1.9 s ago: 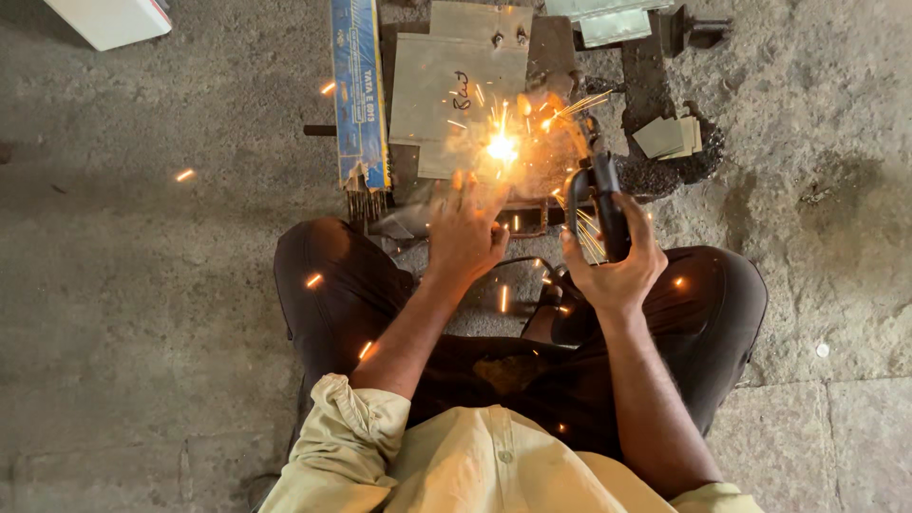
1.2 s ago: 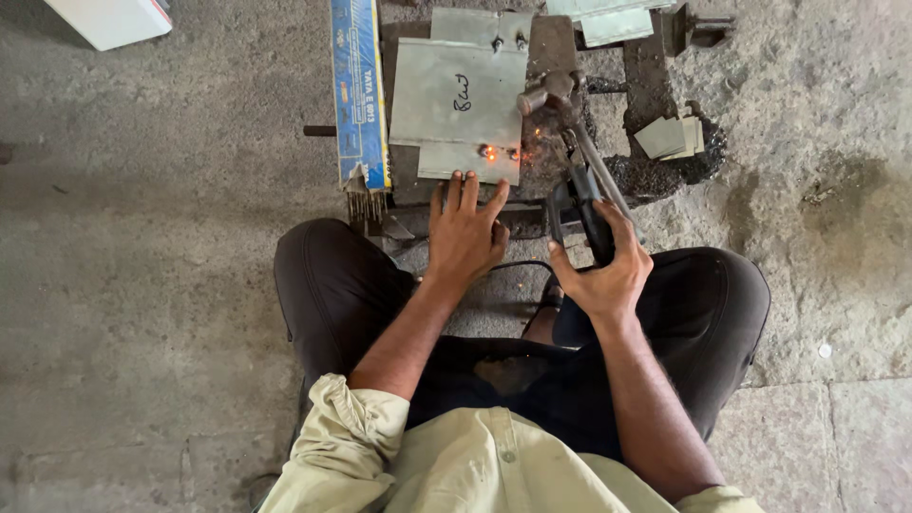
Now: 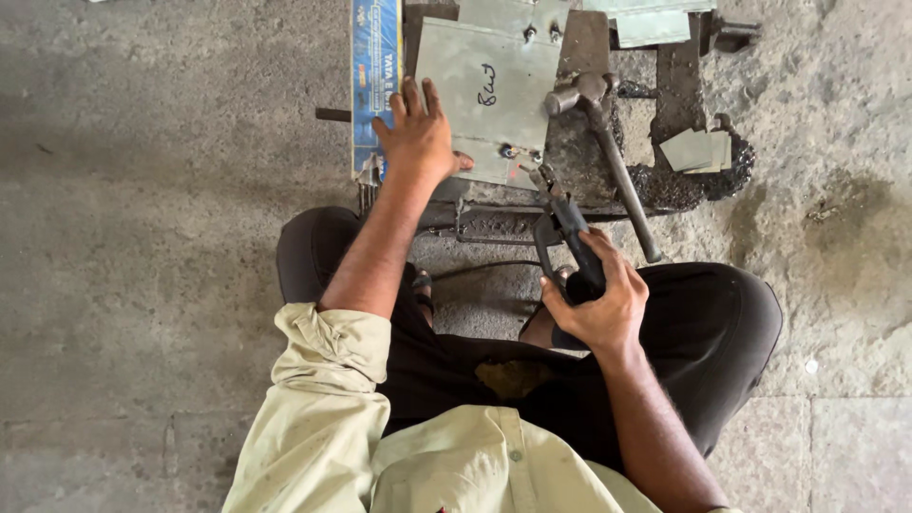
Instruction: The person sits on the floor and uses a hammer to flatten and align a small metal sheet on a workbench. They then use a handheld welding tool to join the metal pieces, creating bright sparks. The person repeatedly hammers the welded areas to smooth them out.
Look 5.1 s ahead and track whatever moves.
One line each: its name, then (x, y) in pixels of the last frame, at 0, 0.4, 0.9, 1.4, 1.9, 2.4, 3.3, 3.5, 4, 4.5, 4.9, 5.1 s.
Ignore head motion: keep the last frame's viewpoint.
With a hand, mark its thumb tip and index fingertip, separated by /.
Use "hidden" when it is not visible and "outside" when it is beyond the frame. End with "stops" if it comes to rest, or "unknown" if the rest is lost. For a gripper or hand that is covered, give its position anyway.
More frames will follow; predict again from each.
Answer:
metal sheet with black writing: (487, 86) (481, 88) (481, 87) (482, 87) (482, 88) (482, 85) (484, 90) (483, 89) (484, 89) (477, 105) (434, 121) (429, 118)
black welding electrode holder: (573, 235) (556, 238) (551, 237) (555, 236) (551, 234) (552, 235) (612, 221) (614, 217) (616, 213) (624, 209) (617, 215) (611, 220)
left hand: (472, 168)/(423, 78) (471, 165)/(436, 70) (469, 160)/(438, 72) (466, 162)/(437, 76) (470, 160)/(439, 72) (450, 138)/(438, 71) (469, 163)/(438, 71) (467, 165)/(429, 68) (470, 102)/(411, 32) (451, 95)/(407, 33) (388, 121)/(349, 85) (394, 139)/(343, 80)
right hand: (548, 278)/(587, 232) (535, 283)/(571, 235) (533, 280)/(568, 233) (533, 278)/(569, 231) (532, 279)/(564, 232) (532, 277)/(565, 230) (577, 253)/(626, 216) (578, 254)/(628, 217) (579, 253)/(628, 212) (583, 249)/(633, 208) (578, 249)/(626, 208) (573, 250)/(619, 209)

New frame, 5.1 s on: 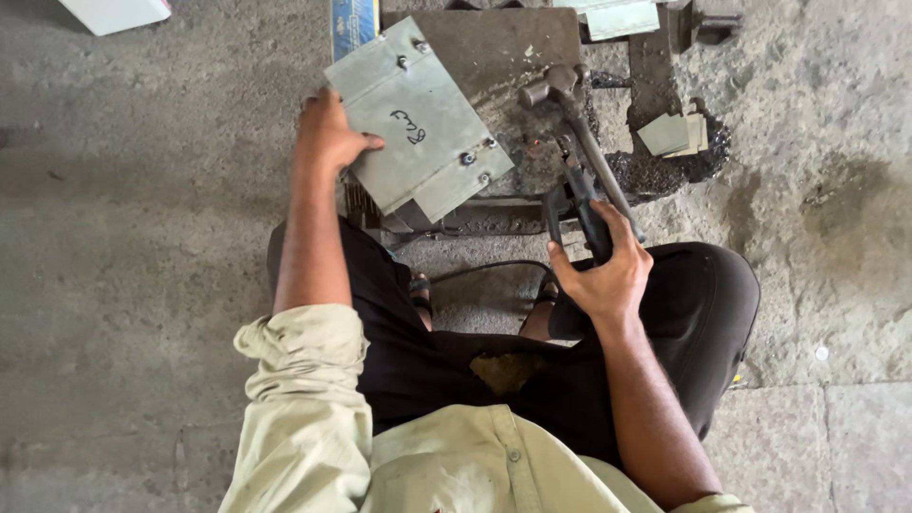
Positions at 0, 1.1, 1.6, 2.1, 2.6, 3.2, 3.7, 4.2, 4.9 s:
metal sheet with black writing: (413, 123) (430, 122) (434, 123) (433, 121) (435, 121) (437, 106) (445, 104) (450, 112) (455, 101)
black welding electrode holder: (586, 208) (539, 204) (540, 203) (540, 202) (644, 191) (780, 331) (770, 349) stops
ball-peen hammer: (584, 140) (584, 140) (584, 140) (584, 140) (584, 140) (584, 140) (584, 140) (594, 179) (574, 185)
left hand: (383, 146)/(333, 92) (403, 141)/(348, 87) (403, 138)/(350, 90) (404, 141)/(351, 91) (406, 137)/(350, 86) (405, 98)/(363, 67) (412, 94)/(370, 63) (424, 123)/(370, 70) (432, 118)/(377, 63)
right hand: (555, 242)/(596, 199) (527, 242)/(563, 199) (530, 242)/(566, 199) (527, 242)/(564, 199) (662, 221)/(678, 188) (819, 333)/(781, 309) (823, 273)/(831, 256) (602, 238)/(612, 218) (584, 221)/(577, 221)

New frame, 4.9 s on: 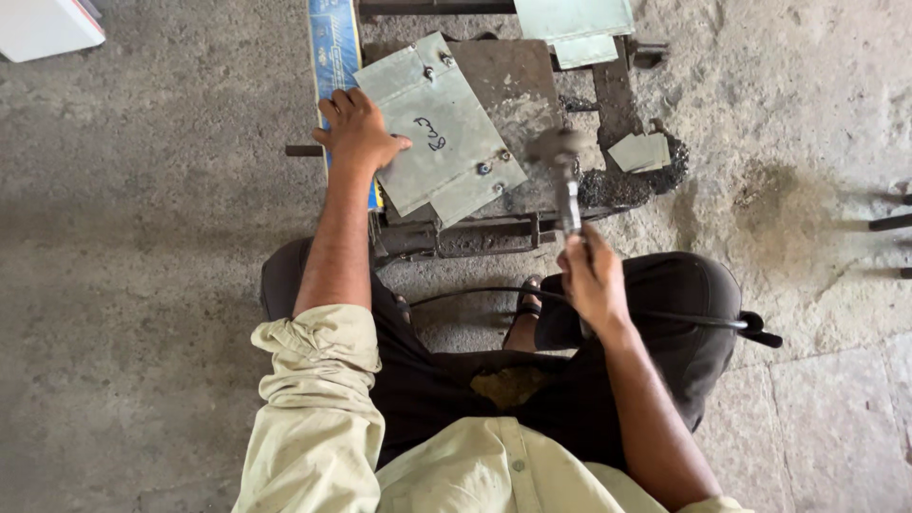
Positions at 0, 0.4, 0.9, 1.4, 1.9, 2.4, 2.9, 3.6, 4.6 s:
metal sheet with black writing: (433, 131) (434, 126) (436, 130) (439, 127) (437, 126) (436, 124) (435, 123) (436, 113) (418, 103)
ball-peen hammer: (569, 202) (551, 182) (595, 157) (605, 164) (540, 183) (580, 163) (567, 161) (537, 196) (561, 213)
left hand: (412, 148)/(354, 98) (410, 142)/(351, 92) (411, 144)/(353, 96) (412, 143)/(354, 98) (414, 143)/(352, 96) (412, 143)/(354, 100) (414, 139)/(351, 93) (412, 132)/(350, 85) (394, 115)/(328, 87)
right hand: (573, 236)/(563, 236) (567, 217)/(563, 224) (599, 192)/(582, 210) (589, 199)/(577, 209) (551, 207)/(556, 215) (576, 202)/(574, 219) (579, 179)/(576, 203) (553, 223)/(555, 231) (553, 236)/(557, 252)

